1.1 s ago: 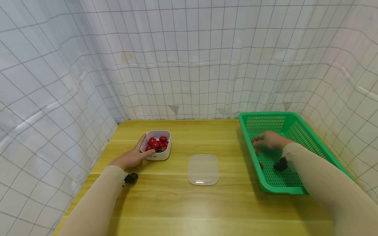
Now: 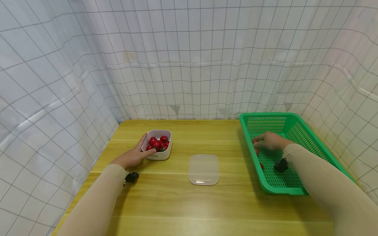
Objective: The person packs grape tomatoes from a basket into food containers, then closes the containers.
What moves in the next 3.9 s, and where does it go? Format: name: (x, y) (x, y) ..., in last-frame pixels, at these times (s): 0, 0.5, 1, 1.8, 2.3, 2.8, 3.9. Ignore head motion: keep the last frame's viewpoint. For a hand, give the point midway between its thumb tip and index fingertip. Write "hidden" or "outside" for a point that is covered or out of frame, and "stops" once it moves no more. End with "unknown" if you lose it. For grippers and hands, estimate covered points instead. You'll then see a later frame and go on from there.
red grape tomato: (255, 141) (255, 141) (256, 141) (241, 112) (178, 125) (157, 141) hidden
right hand: (247, 143) (247, 144) (247, 144) (231, 115) (171, 130) (149, 137) (243, 126)

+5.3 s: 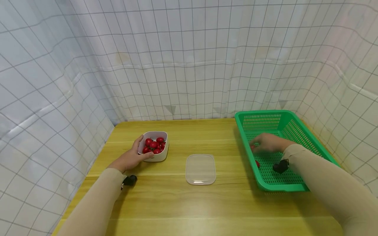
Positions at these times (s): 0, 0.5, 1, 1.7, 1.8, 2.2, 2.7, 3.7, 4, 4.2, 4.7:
red grape tomato: (253, 148) (256, 148) (257, 147) (256, 147) (256, 147) (255, 147) (256, 147) (256, 140) (252, 124) (240, 116) (193, 117)
right hand: (244, 148) (247, 149) (248, 149) (247, 149) (247, 149) (247, 149) (247, 149) (247, 142) (242, 128) (230, 121) (183, 121)

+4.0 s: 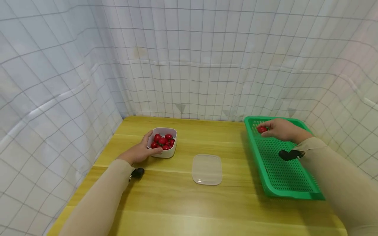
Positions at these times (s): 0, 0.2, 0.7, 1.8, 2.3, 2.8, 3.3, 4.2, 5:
red grape tomato: (262, 129) (251, 120) (204, 117) (159, 132) (158, 138) hidden hidden hidden hidden
right hand: (251, 132) (240, 124) (195, 120) (149, 133) (149, 133) (187, 119) (251, 135) (257, 167) (256, 167)

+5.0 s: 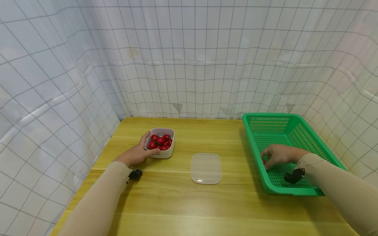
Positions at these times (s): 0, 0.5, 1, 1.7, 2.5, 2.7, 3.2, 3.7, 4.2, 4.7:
red grape tomato: (264, 164) (264, 158) (264, 157) (264, 156) (264, 156) (265, 153) (266, 138) (241, 120) (192, 122) (167, 130)
right hand: (255, 164) (256, 160) (255, 159) (256, 159) (256, 158) (256, 156) (255, 140) (231, 123) (183, 125) (159, 133)

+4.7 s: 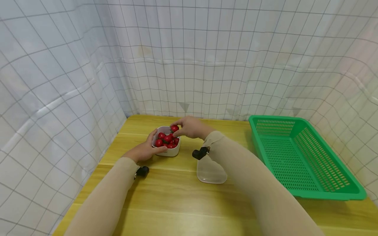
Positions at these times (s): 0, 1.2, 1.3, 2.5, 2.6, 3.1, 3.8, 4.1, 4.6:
red grape tomato: (174, 128) (169, 132) (169, 132) (168, 138) (168, 138) hidden hidden hidden hidden
right hand: (166, 131) (160, 134) (160, 134) (172, 131) (178, 132) (198, 142) (211, 161) (213, 165) (213, 166)

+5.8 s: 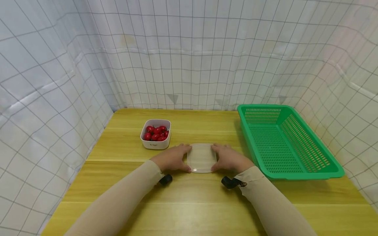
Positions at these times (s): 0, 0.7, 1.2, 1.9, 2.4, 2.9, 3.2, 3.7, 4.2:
translucent square container lid: (201, 158) (200, 157) (199, 152) (192, 143) (186, 138) (181, 131) (178, 127) (175, 121) (173, 119)
left hand: (187, 158) (186, 158) (186, 147) (179, 135) (170, 127) (163, 126) (161, 126) (160, 123) (157, 124)
right hand: (204, 157) (204, 152) (203, 143) (198, 131) (192, 125) (187, 123) (183, 125) (182, 123) (179, 123)

